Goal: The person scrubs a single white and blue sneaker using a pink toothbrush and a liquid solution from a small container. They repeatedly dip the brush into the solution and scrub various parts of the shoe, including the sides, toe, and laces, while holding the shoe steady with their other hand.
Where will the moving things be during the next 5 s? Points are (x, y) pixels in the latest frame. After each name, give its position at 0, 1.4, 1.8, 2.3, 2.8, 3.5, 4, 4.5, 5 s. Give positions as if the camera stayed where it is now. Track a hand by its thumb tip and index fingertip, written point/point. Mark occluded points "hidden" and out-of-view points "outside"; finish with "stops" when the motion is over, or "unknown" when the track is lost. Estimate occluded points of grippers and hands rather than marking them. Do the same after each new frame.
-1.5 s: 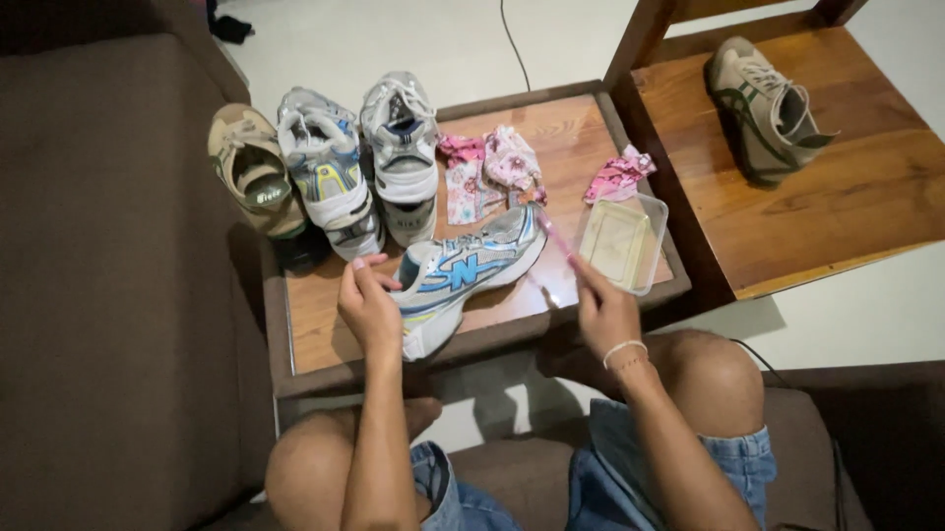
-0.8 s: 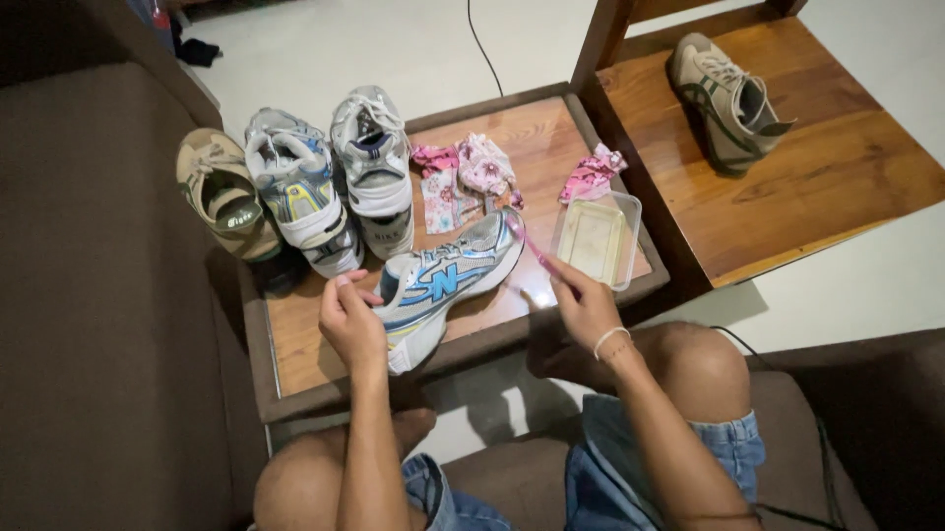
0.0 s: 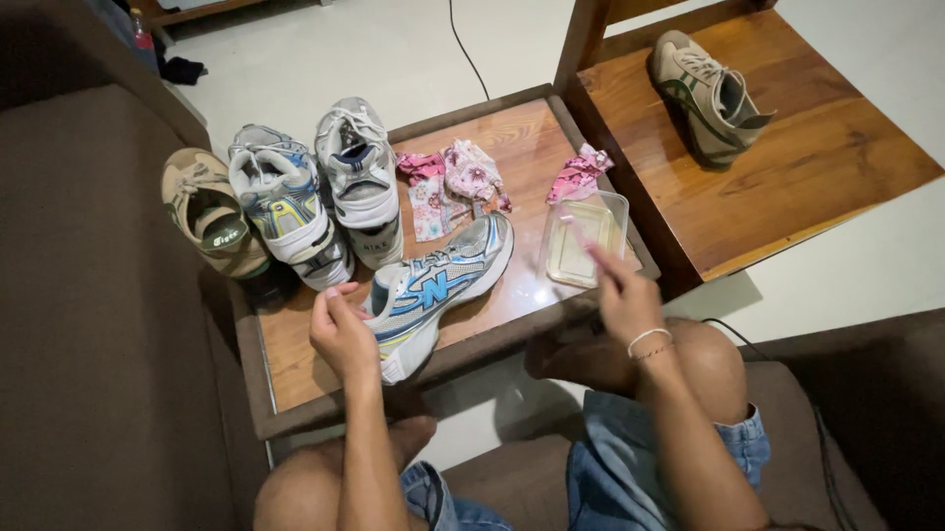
pink toothbrush: (592, 248) (522, 271) (502, 289) (511, 287) (518, 277) (522, 279) (598, 254) (587, 252) (501, 294)
left hand: (331, 292)/(356, 286) (377, 306)/(388, 334) (378, 307)/(388, 327) (379, 303)/(387, 323) stops
right hand: (602, 277)/(590, 251) (550, 309)/(529, 279) (534, 324)/(509, 291) (540, 320)/(518, 293) (552, 313)/(530, 284) (556, 318)/(532, 292) (611, 289)/(602, 259) (603, 298)/(592, 259) (538, 331)/(515, 299)

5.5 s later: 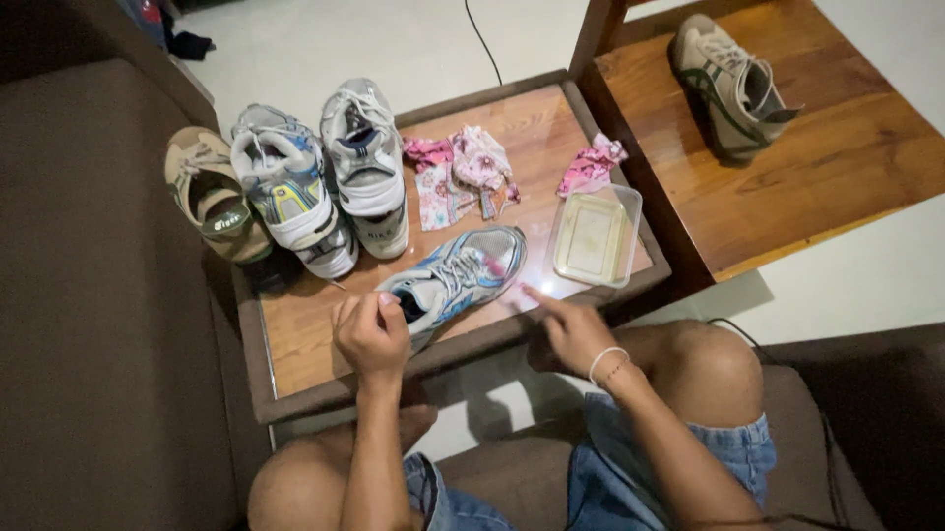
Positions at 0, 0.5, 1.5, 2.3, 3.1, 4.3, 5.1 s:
pink toothbrush: (517, 283) (511, 262) (525, 255) (542, 254) (534, 262) (518, 290) (518, 283)
left hand: (381, 292)/(393, 309) (384, 294)/(394, 309) (383, 291)/(393, 308) (382, 291)/(392, 309) (382, 289)/(393, 308) (383, 290)/(395, 306) (350, 269)/(369, 280)
right hand: (550, 324)/(526, 292) (538, 300)/(517, 268) (557, 292)/(532, 262) (571, 295)/(551, 263) (568, 301)/(545, 269) (549, 313)/(525, 287) (533, 307)/(519, 285)

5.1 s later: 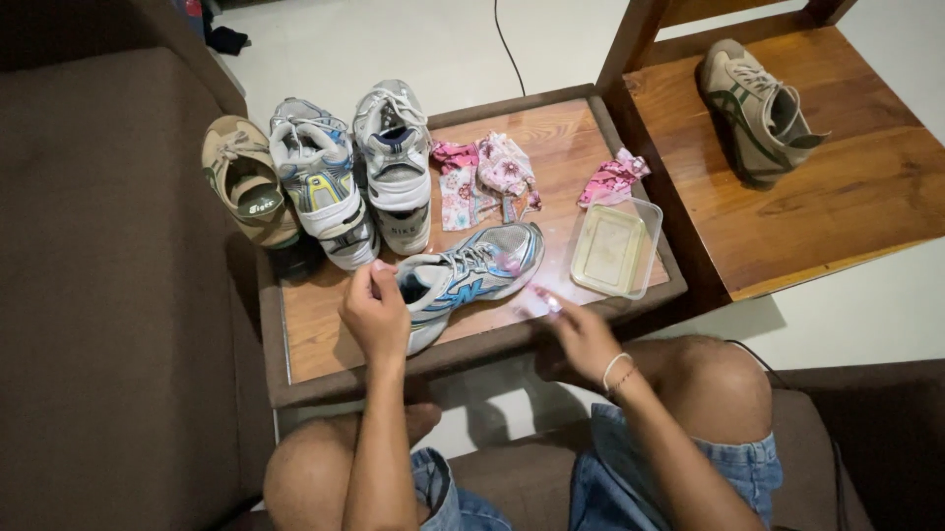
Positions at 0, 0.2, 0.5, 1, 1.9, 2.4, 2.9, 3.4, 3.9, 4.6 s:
white and blue sneaker: (465, 276) (467, 276) (465, 276) (473, 279) (473, 280) (469, 285) (489, 276) (478, 289) stops
pink toothbrush: (534, 289) (536, 279) (540, 273) (551, 268) (524, 272) (516, 274) (627, 275) (521, 287) (504, 305) (504, 298)
left hand: (375, 263)/(391, 275) (372, 261)/(391, 271) (371, 257)/(390, 269) (400, 276)/(410, 291) (403, 283)/(412, 299) (413, 300)/(401, 264) (416, 292)/(419, 274) (415, 322)/(427, 296) (414, 318)/(423, 295) (415, 324)/(427, 303)
right hand: (548, 314)/(536, 291) (557, 310)/(544, 280) (564, 314)/(549, 278) (578, 309)/(560, 275) (547, 307)/(524, 275) (537, 304)/(515, 271) (639, 310)/(634, 281) (550, 325)/(527, 294) (532, 339)/(511, 318) (531, 324)/(518, 310)

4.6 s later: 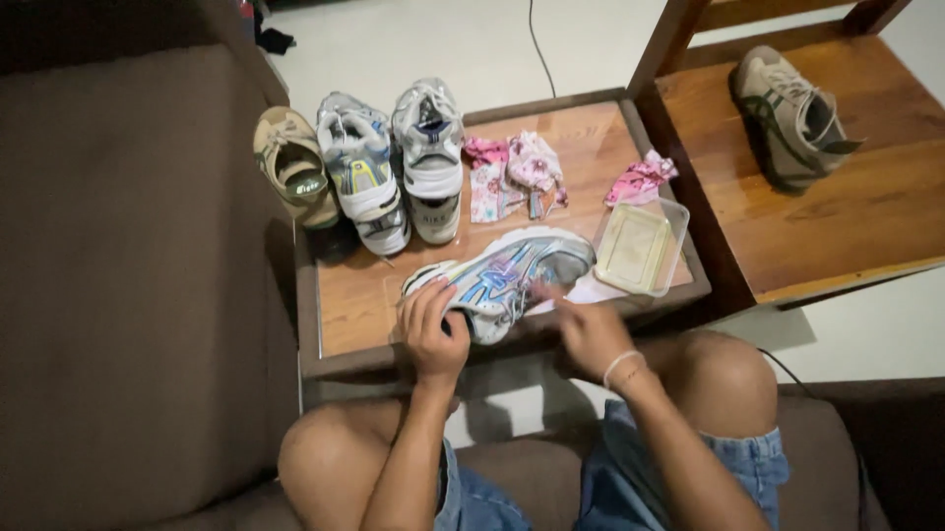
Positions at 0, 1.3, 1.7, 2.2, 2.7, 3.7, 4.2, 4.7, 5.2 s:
pink toothbrush: (529, 288) (556, 280) (516, 298) (530, 278) (502, 292) (520, 276) (491, 304) (533, 298) (562, 255)
left hand: (443, 307)/(455, 287) (442, 301)/(454, 280) (443, 302)/(455, 281) (447, 316)/(390, 293) (455, 318)/(446, 314) (464, 328)/(410, 293) (461, 330)/(407, 294) (461, 326)/(413, 297) (450, 313)/(415, 309)
right hand: (554, 314)/(542, 300) (578, 315)/(561, 292) (544, 323)/(521, 299) (558, 315)/(537, 284) (533, 331)/(506, 295) (552, 319)/(529, 287) (530, 337)/(504, 311) (561, 330)/(544, 314) (581, 291)/(569, 260)

